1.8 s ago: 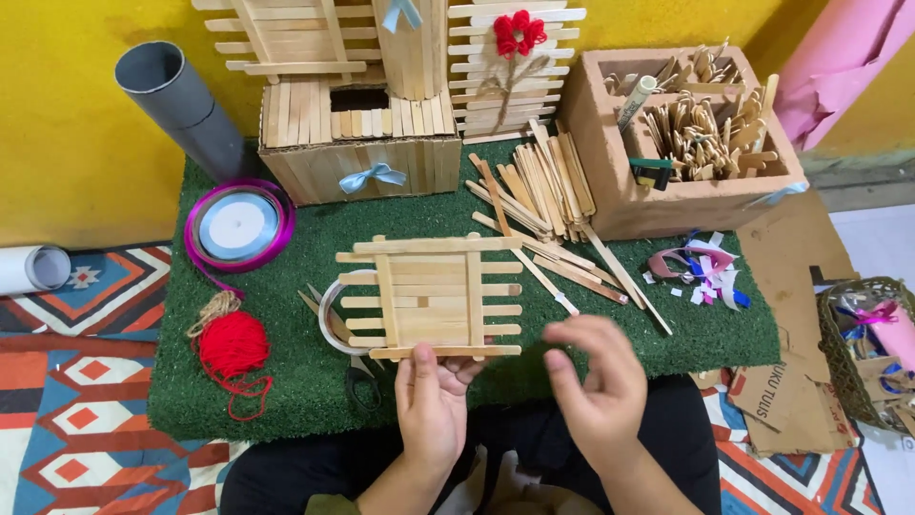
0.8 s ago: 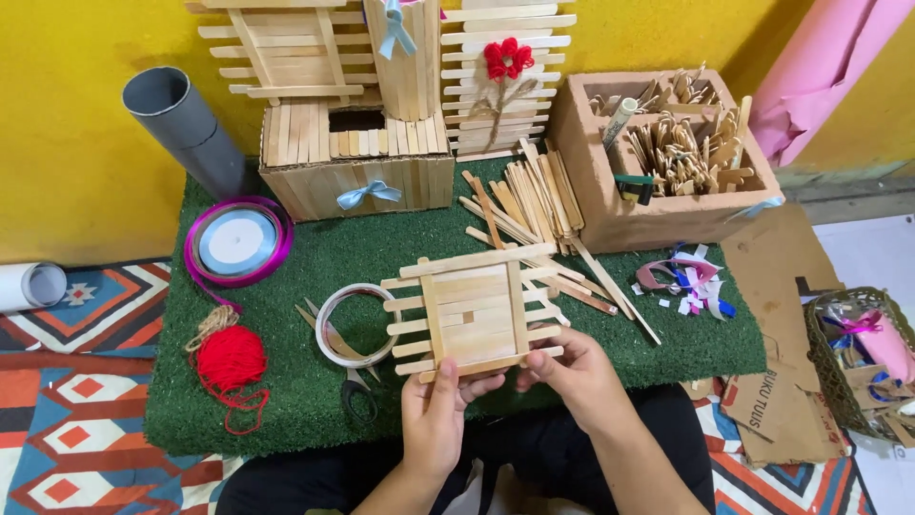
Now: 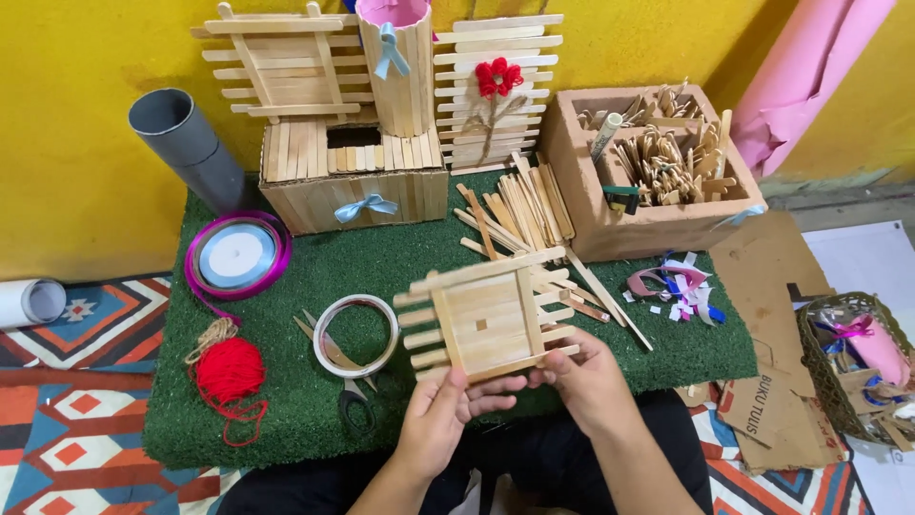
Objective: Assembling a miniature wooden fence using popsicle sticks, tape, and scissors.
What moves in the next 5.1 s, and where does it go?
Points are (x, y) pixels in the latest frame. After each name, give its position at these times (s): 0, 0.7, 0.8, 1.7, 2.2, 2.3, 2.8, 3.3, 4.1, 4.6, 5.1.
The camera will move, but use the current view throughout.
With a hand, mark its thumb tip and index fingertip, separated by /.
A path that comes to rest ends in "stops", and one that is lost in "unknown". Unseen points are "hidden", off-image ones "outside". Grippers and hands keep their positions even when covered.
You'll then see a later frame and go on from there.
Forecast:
popsicle stick fence panel: (486, 319) (493, 366) (492, 368) (503, 344) (500, 371) (486, 383) (482, 387) (479, 340) stops
white tape roll: (355, 336) (355, 336) (355, 336) (355, 336) (355, 336) (355, 336) (355, 336) (354, 334) (260, 320) (265, 341) (329, 377)
black-handled scissors: (347, 378) (347, 378) (347, 378) (347, 378) (347, 378) (347, 378) (347, 378) (347, 378) (327, 367) (364, 367) (387, 331)
left hand: (455, 367)/(496, 354) (441, 398)/(438, 330) (429, 389)/(439, 333) (445, 372)/(449, 348) (436, 396)/(468, 346) (441, 364)/(453, 346) (415, 357)/(446, 363) (388, 376)/(388, 330) (256, 358)/(207, 308) (289, 365)/(245, 321) (334, 384)/(325, 333)
right hand: (551, 355)/(536, 341) (547, 333)/(546, 356) (547, 335)/(543, 353) (563, 337)/(560, 325) (550, 332)/(542, 328) (531, 346)/(524, 337) (526, 348)/(518, 336) (551, 302)/(535, 294) (367, 416)/(360, 391) (414, 394)/(399, 364) (443, 410)/(422, 324)

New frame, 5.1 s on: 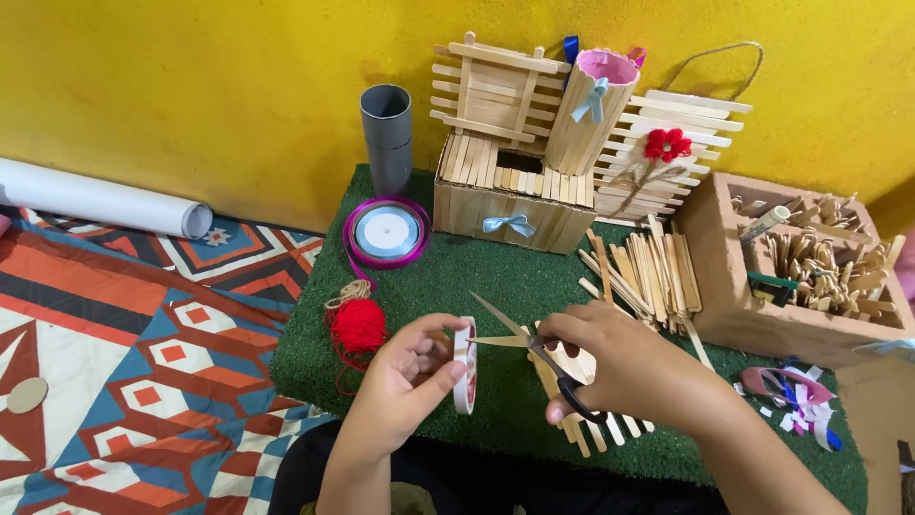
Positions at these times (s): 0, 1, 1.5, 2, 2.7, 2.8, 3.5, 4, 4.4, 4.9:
white tape roll: (465, 365) (483, 378) (482, 379) (484, 381) (428, 342) (431, 356) (454, 367) (438, 325) (431, 327) (431, 327)
black-handled scissors: (532, 342) (532, 360) (534, 364) (537, 369) (472, 362) stops
left hand: (462, 372)/(466, 326) (477, 392)/(489, 348) (482, 397)/(484, 323) (485, 400)/(497, 366) (420, 354)/(421, 301) (421, 359)/(424, 301) (479, 393)/(428, 298) (469, 352)/(469, 287) (466, 350)/(467, 293) (467, 350)/(470, 299)
right hand: (549, 431)/(543, 347) (552, 431)/(547, 378) (562, 436)/(559, 383) (564, 430)/(566, 390) (471, 421)/(483, 381) (477, 388)/(472, 366) (494, 341)/(504, 337) (652, 322)/(662, 304) (667, 326)/(680, 312) (662, 331)/(677, 317)

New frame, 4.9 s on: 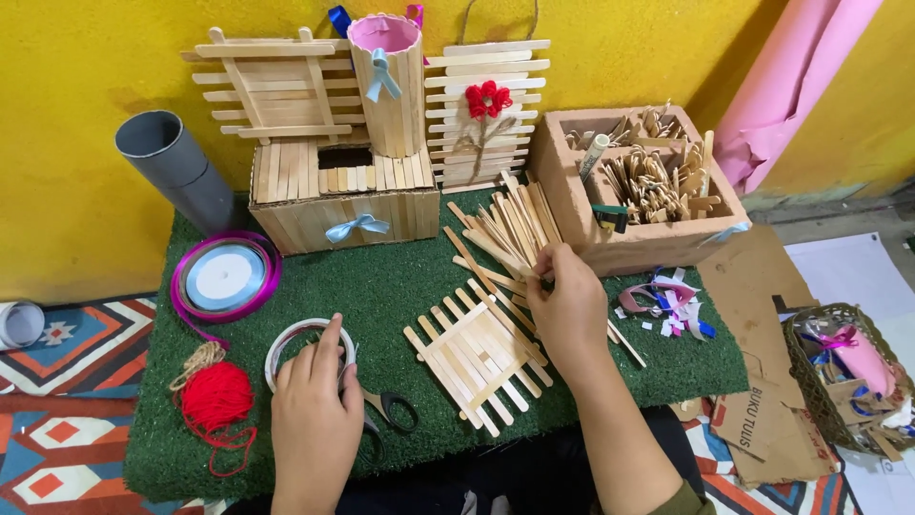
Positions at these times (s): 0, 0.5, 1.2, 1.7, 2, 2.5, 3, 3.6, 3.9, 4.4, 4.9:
wooden popsicle stick: (503, 257) (524, 255) (424, 391) (523, 261) hidden hidden hidden hidden hidden hidden hidden
pair of popsicle sticks: hidden hidden hidden hidden hidden (513, 228) (416, 330) (420, 390) (369, 373) (363, 326) (363, 326)
single popsicle stick: hidden hidden hidden hidden hidden hidden (428, 340) (433, 375) (477, 365) (435, 383) (430, 414)
left hand: (348, 374)/(334, 320) (351, 373)/(324, 317) (420, 395)/(423, 372) (374, 384)/(325, 321) (350, 376)/(316, 330) (352, 376)/(326, 333) (412, 395)/(386, 326) (420, 395)/(422, 377) (373, 375)/(364, 356) (407, 385)/(392, 337) (424, 397)/(426, 376)
right hand: (534, 285)/(541, 268) (552, 287)/(557, 271) (442, 413)/(458, 370) (534, 274)/(539, 257) (515, 257)/(517, 249) (511, 250)/(516, 224) (438, 363)/(453, 313) (448, 387)/(469, 347) (478, 367)/(493, 336) (460, 393)/(472, 349) (468, 370)/(467, 371)

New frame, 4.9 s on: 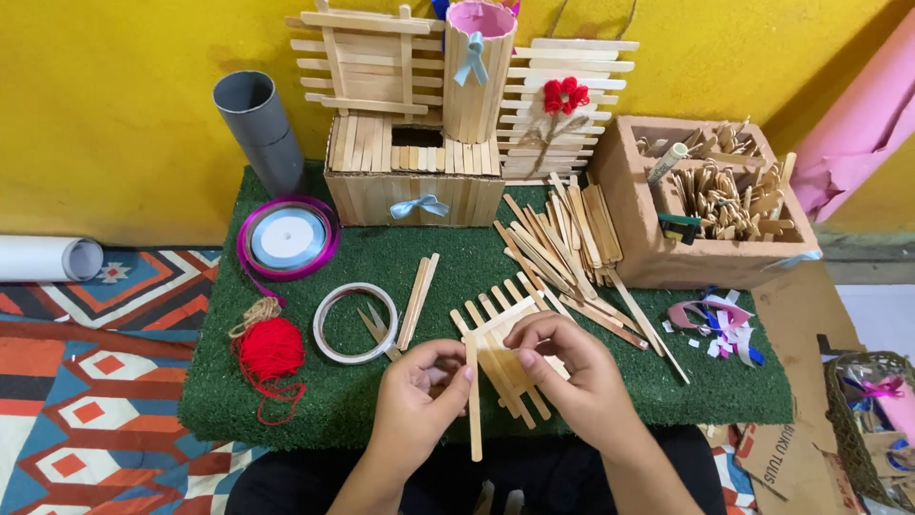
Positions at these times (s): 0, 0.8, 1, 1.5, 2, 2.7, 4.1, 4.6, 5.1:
black-handled scissors: (389, 349) (389, 349) (389, 349) (389, 349) (389, 349) (389, 349) (389, 349) (389, 349) (402, 377)
single popsicle stick: (473, 396) (463, 407) (460, 393) (487, 404) (505, 419) (506, 411) (499, 405) (558, 337) hidden
left hand: (469, 379)/(472, 359) (458, 381)/(461, 364) (459, 382)/(454, 365) (486, 394)/(483, 368) (504, 416)/(500, 387) (506, 410)/(502, 386) (497, 406)/(493, 395) (409, 356)/(385, 311) (345, 349)/(338, 285)
right hand: (522, 357)/(521, 358) (522, 394)/(522, 392) (546, 366)/(548, 356) (551, 365)/(556, 362) (519, 386)/(519, 384) (508, 388)/(513, 385) (516, 388)/(506, 387) (570, 356)/(577, 341) (434, 413)/(432, 384)

